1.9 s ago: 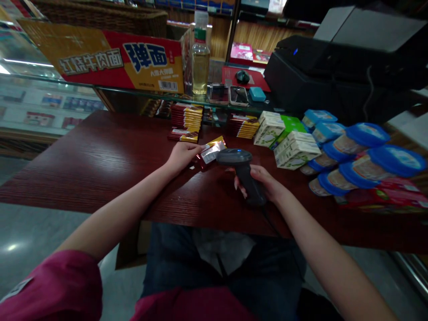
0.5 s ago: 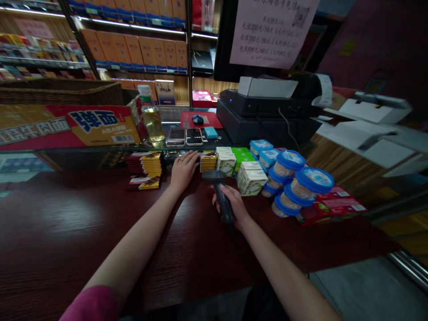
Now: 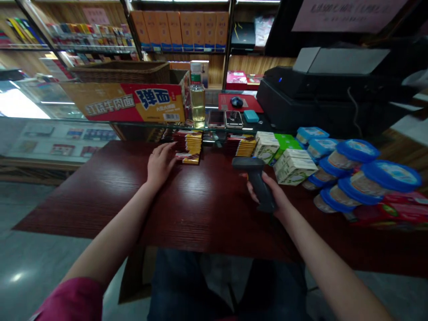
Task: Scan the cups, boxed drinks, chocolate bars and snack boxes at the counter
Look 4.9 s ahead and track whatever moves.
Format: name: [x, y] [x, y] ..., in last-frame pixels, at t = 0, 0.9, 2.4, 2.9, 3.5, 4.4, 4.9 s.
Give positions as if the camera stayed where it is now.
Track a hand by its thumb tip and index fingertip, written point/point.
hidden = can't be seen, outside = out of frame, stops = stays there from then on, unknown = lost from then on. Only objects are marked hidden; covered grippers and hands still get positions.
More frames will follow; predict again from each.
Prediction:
dark gray barcode scanner: [256, 179] [243, 192] [261, 177] [252, 185] [245, 192] [259, 179] [261, 177]
red and yellow chocolate bar: [187, 156] [213, 175] [241, 135] [240, 141] [240, 141] hidden hidden
red and yellow chocolate bar: hidden [187, 158] [187, 158] [191, 161] [216, 174] [248, 131] [245, 136]
left hand: [179, 157]/[178, 145] [206, 170]/[207, 174] [225, 151]/[227, 137] [187, 166]/[189, 162] [210, 167]/[205, 180] [233, 137]/[237, 132] [237, 143]/[242, 136]
right hand: [260, 173]/[245, 176] [246, 189]/[232, 190] [267, 169]/[250, 173] [258, 178]/[241, 183] [249, 190]/[233, 191] [265, 171]/[247, 176] [267, 169]/[249, 174]

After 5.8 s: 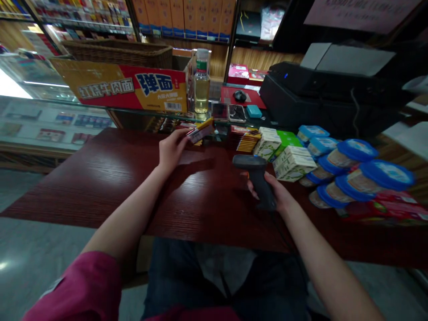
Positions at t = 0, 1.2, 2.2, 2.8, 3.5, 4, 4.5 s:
dark gray barcode scanner: [257, 178] [274, 169] [254, 178] [255, 178] [252, 179] [281, 185] [274, 183]
red and yellow chocolate bar: [200, 131] [240, 162] [241, 153] hidden hidden hidden hidden
red and yellow chocolate bar: hidden [192, 125] [192, 125] [210, 146] [224, 163] [248, 156] [245, 154]
left hand: [189, 138]/[192, 133] [226, 167]/[234, 163] [182, 134]/[183, 120] [197, 143]/[198, 140] [215, 157]/[215, 157] [233, 157]/[239, 154] [227, 155]/[232, 147]
right hand: [263, 173]/[245, 176] [279, 160]/[260, 163] [256, 171]/[243, 176] [260, 176]/[246, 180] [258, 176]/[240, 175] [287, 182]/[267, 180] [281, 180]/[262, 178]

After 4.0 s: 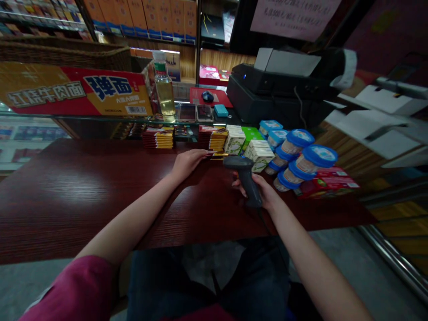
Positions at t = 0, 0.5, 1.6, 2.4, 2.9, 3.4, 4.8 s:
dark gray barcode scanner: [245, 177] [239, 176] [196, 166] [215, 169] [246, 174] [231, 169] [209, 167]
red and yellow chocolate bar: [158, 130] [158, 130] [180, 151] [187, 144] [216, 151] [209, 149] hidden
red and yellow chocolate bar: hidden hidden [159, 132] [159, 132] [159, 132] [159, 132] [179, 144]
left hand: [203, 157]/[209, 153] [197, 155]/[202, 147] [172, 149]/[173, 148] [178, 146]/[181, 142] [207, 157]/[213, 151] [160, 143]/[159, 128] [168, 147]/[169, 143]
right hand: [249, 174]/[234, 174] [244, 172]/[230, 173] [197, 162]/[190, 166] [216, 165]/[208, 167] [248, 169]/[238, 171] [233, 162]/[222, 166] [212, 162]/[201, 165]

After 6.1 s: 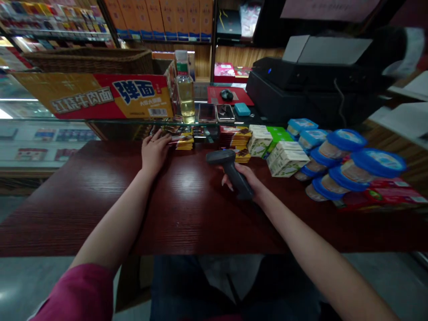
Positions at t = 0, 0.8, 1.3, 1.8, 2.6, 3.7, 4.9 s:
dark gray barcode scanner: [231, 170] [224, 178] [236, 177] [272, 184] [227, 168] [218, 174] [260, 180]
red and yellow chocolate bar: [179, 136] [196, 165] [197, 151] [240, 152] [237, 151] [237, 151] hidden
red and yellow chocolate bar: hidden [180, 137] [180, 137] [180, 137] [180, 137] [192, 161] [235, 149]
left hand: [172, 144]/[175, 138] [188, 161]/[189, 160] [187, 158]/[189, 153] [227, 158]/[234, 153] [172, 147]/[176, 139] [183, 158]/[185, 158] [199, 151]/[205, 139]
right hand: [235, 163]/[222, 170] [226, 173]/[215, 178] [240, 172]/[227, 175] [279, 177]/[262, 180] [229, 161]/[217, 168] [219, 170]/[209, 173] [264, 172]/[245, 176]

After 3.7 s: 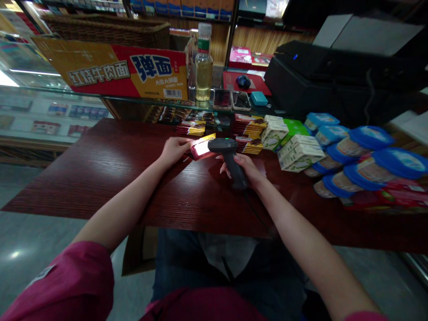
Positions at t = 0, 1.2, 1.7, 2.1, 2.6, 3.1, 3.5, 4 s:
dark gray barcode scanner: [231, 160] [271, 170] [227, 150] [221, 153] [220, 154] [263, 174] [267, 172] [259, 173]
red and yellow chocolate bar: [203, 146] [248, 139] [248, 139] [248, 139] [248, 139] hidden hidden hidden
red and yellow chocolate bar: [191, 124] hidden [195, 128] [195, 143] [196, 143] [239, 133] [255, 136] [251, 137]
left hand: [194, 143]/[196, 143] [212, 137]/[218, 125] [182, 133]/[187, 129] [184, 137]/[186, 136] [184, 139]/[187, 137] [218, 137]/[223, 132] [238, 142]/[245, 137] [190, 136]/[189, 120]
right hand: [233, 156]/[220, 159] [277, 163]/[256, 165] [231, 142]/[218, 148] [225, 148]/[214, 154] [224, 149]/[213, 155] [270, 171]/[250, 169] [275, 167]/[254, 168] [265, 167]/[246, 169]

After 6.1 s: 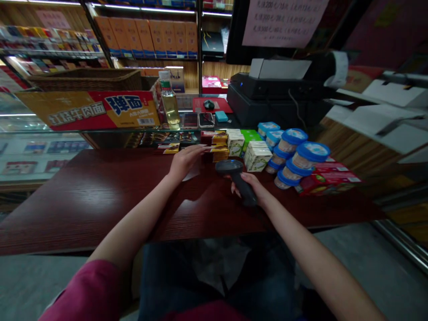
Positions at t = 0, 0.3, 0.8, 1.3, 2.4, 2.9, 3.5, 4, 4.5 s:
dark gray barcode scanner: [237, 179] [237, 179] [229, 178] [194, 165] [213, 175] [230, 177] [224, 177] [188, 164] [189, 167]
red and yellow chocolate bar: [168, 146] [168, 146] [168, 146] [168, 147] [180, 145] [216, 145] stops
left hand: [200, 155]/[206, 150] [205, 156]/[213, 149] [167, 156]/[168, 144] [159, 152]/[164, 148] [169, 153]/[174, 147] [202, 154]/[214, 147] [161, 156]/[161, 142] [165, 159]/[167, 154] [164, 152]/[165, 161]
right hand: [239, 174]/[227, 178] [239, 174]/[228, 177] [231, 173]/[222, 178] [194, 159]/[190, 165] [215, 170]/[207, 174] [233, 171]/[222, 176] [225, 171]/[216, 177] [187, 158]/[186, 165] [188, 161]/[185, 168]

